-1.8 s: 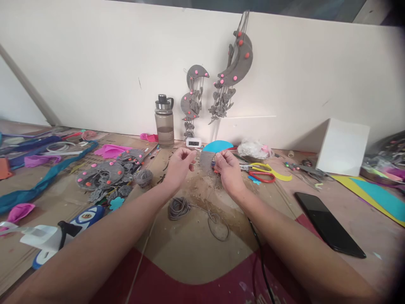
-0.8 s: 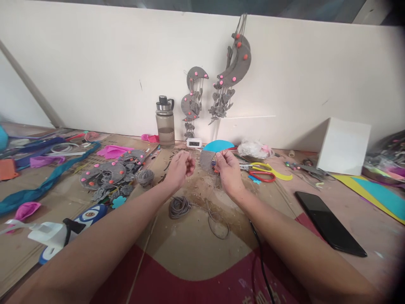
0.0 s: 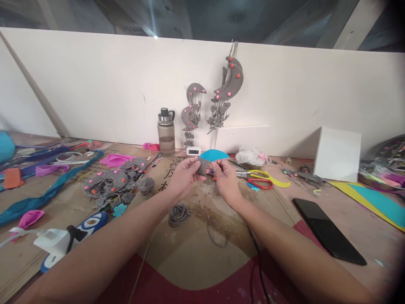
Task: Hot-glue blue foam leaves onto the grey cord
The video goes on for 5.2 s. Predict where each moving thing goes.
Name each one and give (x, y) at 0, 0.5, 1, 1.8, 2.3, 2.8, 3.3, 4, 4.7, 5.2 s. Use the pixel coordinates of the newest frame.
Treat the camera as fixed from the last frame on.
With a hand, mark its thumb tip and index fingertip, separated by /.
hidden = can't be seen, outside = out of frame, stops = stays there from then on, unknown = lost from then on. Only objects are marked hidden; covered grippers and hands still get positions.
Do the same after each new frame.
blue foam crescent partly wrapped in grey yarn: (209, 159) (206, 160) (191, 159) (197, 158) (198, 159) (199, 159) stops
loose strand of grey cord: (216, 231) (215, 230) (216, 228) (216, 225) (216, 225) (216, 224) (216, 222) stops
right hand: (213, 162)/(211, 169) (209, 166)/(207, 170) (207, 170)/(205, 166) (206, 169)/(206, 161) (207, 169)/(208, 165) (207, 169)/(208, 167) (209, 168)/(214, 160) (210, 166)/(209, 165) stops

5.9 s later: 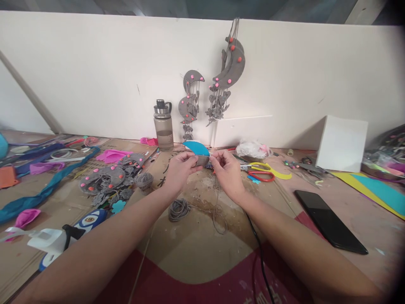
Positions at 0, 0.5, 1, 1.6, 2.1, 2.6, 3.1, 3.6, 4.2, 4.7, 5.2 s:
blue foam crescent partly wrapped in grey yarn: (199, 151) (198, 152) (199, 152) (199, 151) (197, 152) (204, 153) (209, 154) (209, 153) (194, 150) (174, 147) (178, 149)
loose strand of grey cord: (218, 215) (219, 213) (219, 212) (218, 213) (217, 214) (218, 213) (218, 213) (218, 211) (212, 189) (213, 189) (203, 201)
left hand: (200, 156)/(197, 159) (200, 156)/(196, 158) (200, 156)/(198, 158) (199, 155)/(199, 156) (197, 156)/(196, 158) (212, 165)/(203, 158) (206, 161)/(203, 160) (204, 156)/(202, 158) (189, 152)/(188, 155) (170, 150)/(169, 151) (173, 153)/(173, 154)
right hand: (212, 157)/(212, 159) (213, 156)/(211, 158) (213, 156)/(212, 159) (212, 155)/(209, 158) (205, 159)/(206, 162) (206, 159)/(207, 164) (206, 160)/(207, 164) (208, 160)/(207, 164) (204, 163)/(203, 166) (199, 170)/(200, 178) (210, 187)/(206, 196)

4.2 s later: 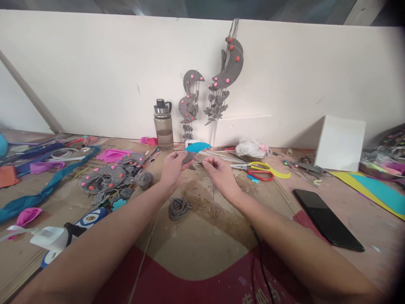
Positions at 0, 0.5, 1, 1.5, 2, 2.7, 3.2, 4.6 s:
blue foam crescent partly wrapped in grey yarn: (194, 149) (174, 147) (178, 149) (184, 152) (185, 153) (190, 156) stops
loose strand of grey cord: (212, 187) (213, 187) (204, 199) (196, 209) stops
left hand: (189, 151)/(188, 154) (170, 150)/(169, 151) (173, 152)/(173, 153) (180, 155)/(178, 158) (181, 155)/(178, 158) (187, 158)/(185, 160) (189, 159)/(186, 160) (185, 156)/(183, 158)
right hand: (204, 162)/(203, 165) (199, 169)/(200, 176) (210, 185)/(206, 195) (220, 175)/(223, 173) unknown

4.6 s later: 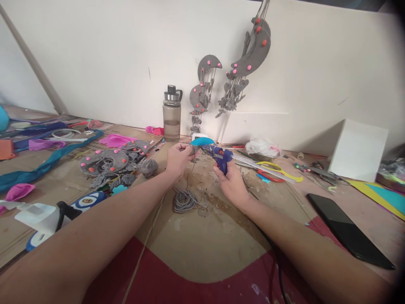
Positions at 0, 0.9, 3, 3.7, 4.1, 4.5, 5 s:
blue hot glue gun: (221, 156) (225, 159) (236, 170) stops
right hand: (216, 167)/(216, 162) (225, 167)/(231, 168) (208, 146)/(208, 150) (209, 147)/(210, 151) stops

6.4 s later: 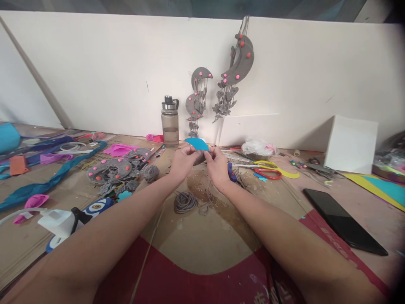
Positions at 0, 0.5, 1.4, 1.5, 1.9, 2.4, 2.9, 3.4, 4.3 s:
loose strand of grey cord: (204, 205) (204, 206) (202, 163) stops
left hand: (201, 152)/(198, 156) (201, 147)/(200, 150) (193, 148)/(192, 146) (194, 149)/(194, 145) (195, 147)/(195, 145) (195, 145)/(195, 144) (196, 146)/(196, 143) (196, 147)/(197, 144) (197, 144)/(198, 142)
right hand: (206, 152)/(205, 154) (206, 152)/(207, 149) (207, 149)/(205, 143) (206, 150)/(204, 144) (206, 150)/(206, 148) (206, 148)/(206, 146) (208, 147)/(208, 146) stops

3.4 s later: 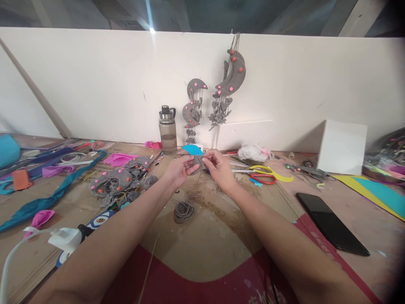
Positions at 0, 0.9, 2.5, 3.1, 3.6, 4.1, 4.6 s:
blue foam crescent partly wrapped in grey yarn: (194, 152) (195, 150) (185, 156) (188, 155) stops
blue hot glue gun: hidden hidden (220, 166) (211, 164) stops
loose strand of grey cord: (201, 171) (200, 172) (190, 187) stops
left hand: (194, 157)/(194, 155) (194, 155)/(195, 154) (188, 159)/(185, 162) (190, 161)/(190, 162) stops
right hand: (205, 159)/(205, 157) (204, 159)/(206, 159) (218, 172)/(221, 171) (209, 176)/(206, 166) stops

